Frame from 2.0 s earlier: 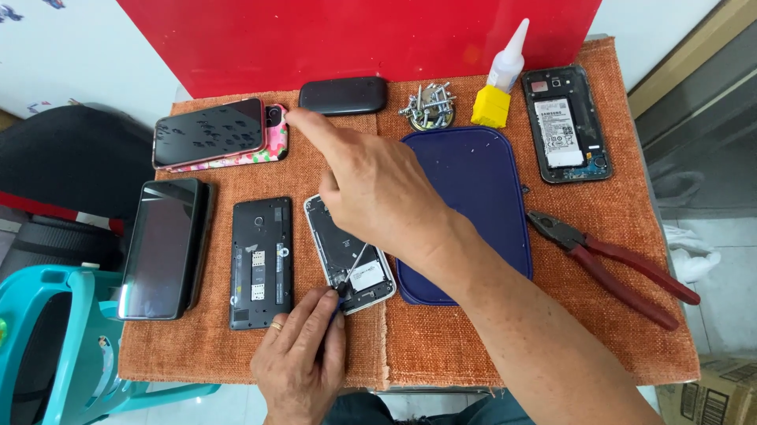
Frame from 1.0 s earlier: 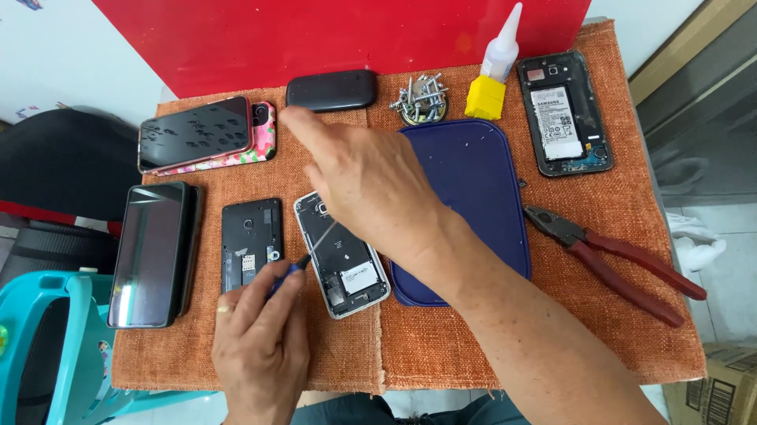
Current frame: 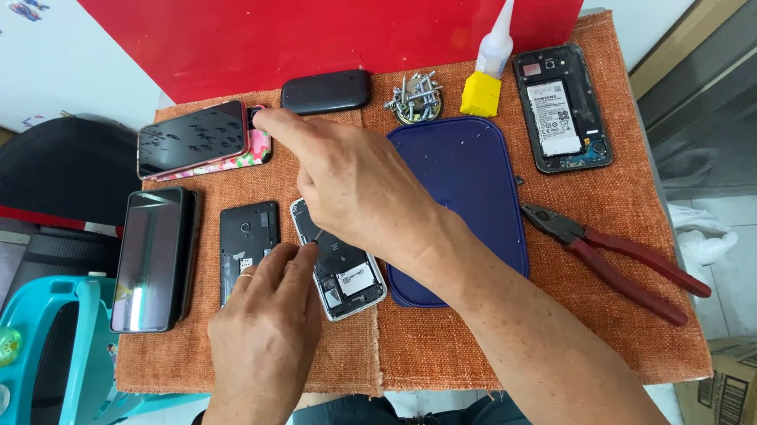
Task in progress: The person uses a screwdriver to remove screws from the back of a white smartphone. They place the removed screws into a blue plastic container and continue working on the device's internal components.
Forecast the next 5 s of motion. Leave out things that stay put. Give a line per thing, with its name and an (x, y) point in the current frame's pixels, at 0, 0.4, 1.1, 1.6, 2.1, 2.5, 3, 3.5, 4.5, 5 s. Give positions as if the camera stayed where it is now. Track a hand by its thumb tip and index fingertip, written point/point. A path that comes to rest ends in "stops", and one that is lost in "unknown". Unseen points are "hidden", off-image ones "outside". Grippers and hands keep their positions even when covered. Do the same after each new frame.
blue-handled screwdriver: (312, 243) (312, 244) (316, 247) (318, 257) (315, 260) (316, 260) (316, 260) (316, 261) (320, 261) (325, 241)
left hand: (304, 268)/(314, 246) (307, 269)/(310, 247) (313, 273)/(316, 251) (323, 278)/(321, 259) (322, 277)/(316, 267) (321, 277)/(316, 267) (323, 277)/(316, 267) (324, 279)/(317, 267) (323, 284)/(318, 265) (325, 264)/(323, 245)
right hand: (318, 168)/(259, 121) (319, 167)/(263, 127) (317, 169)/(263, 133) (316, 167)/(259, 129) (302, 160)/(273, 142) (306, 165)/(264, 141) (313, 173)/(256, 139) (311, 176)/(256, 141) (313, 164)/(271, 138) (321, 168)/(274, 133)

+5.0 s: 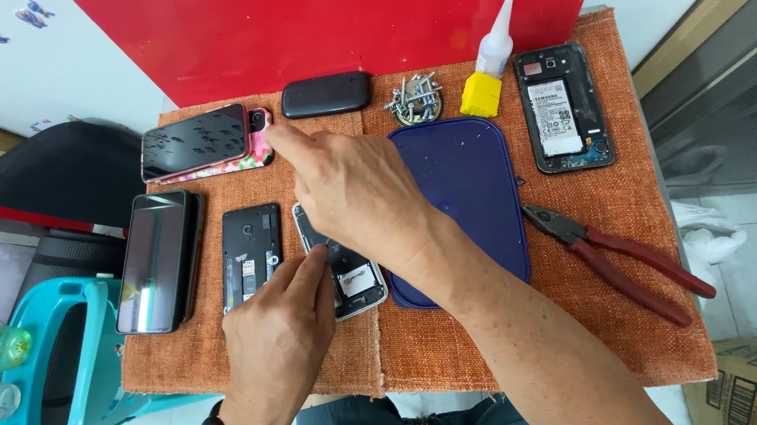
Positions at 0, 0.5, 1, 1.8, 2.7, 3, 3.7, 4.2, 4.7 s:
blue-handled screwdriver: (325, 243) hidden hidden (337, 239) (343, 244) (344, 245) (340, 246) (339, 247) (334, 248)
left hand: (325, 266)/(323, 247) (309, 268)/(317, 275) (315, 271)/(321, 274) (315, 274)/(332, 259) (342, 268)/(341, 250) (350, 268)/(343, 250) (346, 264)/(343, 253) (345, 268)/(343, 256) (342, 266)/(338, 253)
right hand: (320, 171)/(273, 137) (312, 163)/(282, 137) (322, 155)/(297, 144) (331, 144)/(316, 138) (330, 156)/(317, 133) (330, 151)/(312, 125) (324, 151)/(300, 131) (314, 150)/(282, 140) (321, 148)/(292, 131)

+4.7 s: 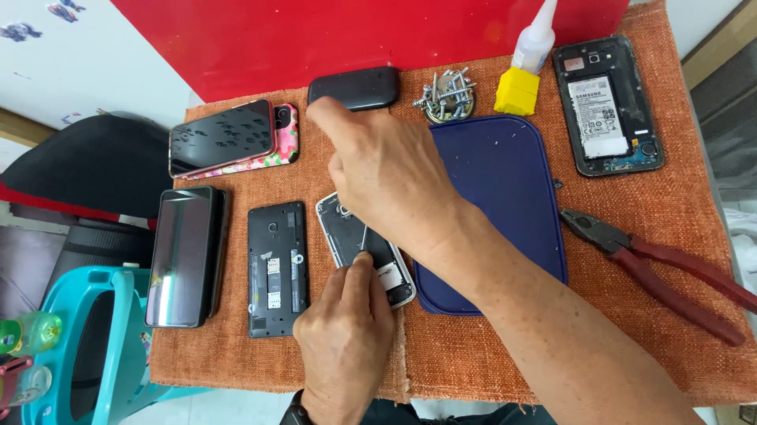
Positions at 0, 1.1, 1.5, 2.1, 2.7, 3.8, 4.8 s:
left hand: (371, 267)/(366, 254) (361, 274)/(359, 261) (355, 267)/(356, 258) (363, 266)/(363, 253) stops
right hand: (353, 146)/(324, 129) (346, 145)/(320, 114) (355, 159)/(310, 113) (353, 150)/(328, 127) (340, 151)/(331, 135) (367, 153)/(338, 126) (372, 145)/(339, 100)

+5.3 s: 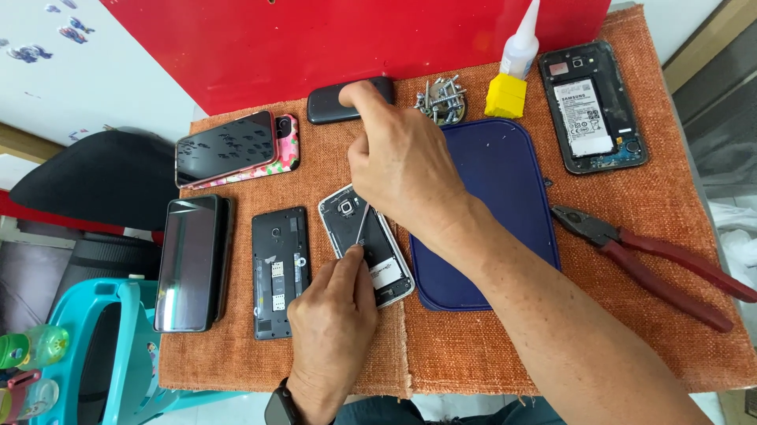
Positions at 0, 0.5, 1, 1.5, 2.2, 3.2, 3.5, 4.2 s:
blue-handled screwdriver: (357, 243) (356, 242) (354, 243) (383, 233) (428, 195) (451, 175) (453, 173) (335, 242)
black precision screwdriver: hidden hidden hidden (537, 48) hidden hidden hidden (542, 32)
left hand: (363, 264)/(358, 247) (361, 266)/(358, 248) (358, 265)/(357, 247) (386, 257)/(385, 241) (429, 219)/(427, 200) (448, 195)/(453, 177) (450, 195)/(453, 176) (343, 254)/(335, 243)
right hand: (372, 135)/(345, 104) (374, 131)/(351, 106) (379, 117)/(357, 90) (504, 50)/(480, 54) (451, 130)/(500, 131) (479, 125)/(488, 146) (487, 120)/(482, 137) (506, 41)/(487, 34)

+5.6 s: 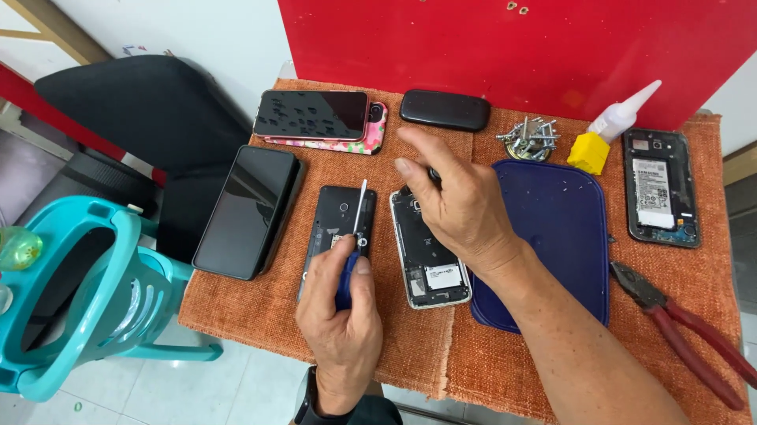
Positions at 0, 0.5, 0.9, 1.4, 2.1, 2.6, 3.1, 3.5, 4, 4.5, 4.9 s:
blue-handled screwdriver: (354, 240) (356, 239) (363, 241) (400, 246) stops
black precision screwdriver: (433, 176) (431, 177) (400, 152) hidden hidden hidden hidden hidden hidden hidden hidden
left hand: (358, 264)/(351, 240) (360, 265)/(355, 241) (369, 264)/(363, 243) (406, 261)/(396, 250) stops
right hand: (401, 166)/(402, 132) (398, 166)/(399, 136) (379, 144)/(392, 137) (373, 149)/(374, 142) (378, 157)/(370, 139) (374, 151)/(366, 136) (374, 161)/(357, 140) (375, 161)/(358, 135) (381, 150)/(377, 133) (378, 145)/(378, 120) (379, 148)/(379, 142)

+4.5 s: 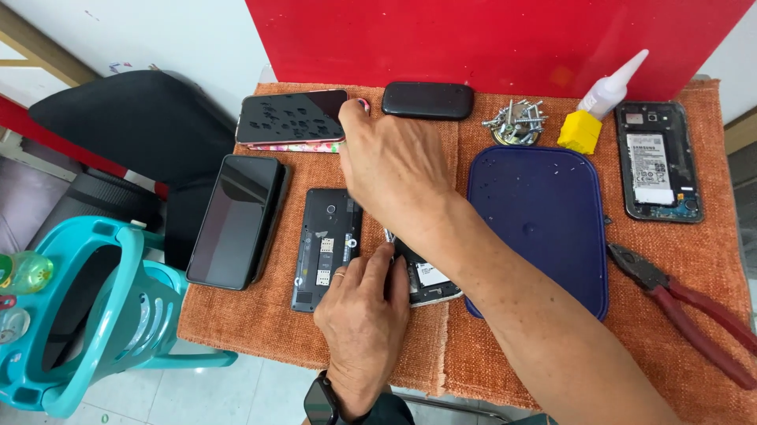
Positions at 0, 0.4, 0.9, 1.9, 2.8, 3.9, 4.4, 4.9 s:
right hand: (358, 143)/(355, 117) (359, 146)/(358, 140) (371, 146)/(362, 139) (381, 161)/(351, 147) (369, 159)/(342, 150) (353, 149)/(347, 139) (369, 161)/(348, 135) (371, 144)/(358, 141)

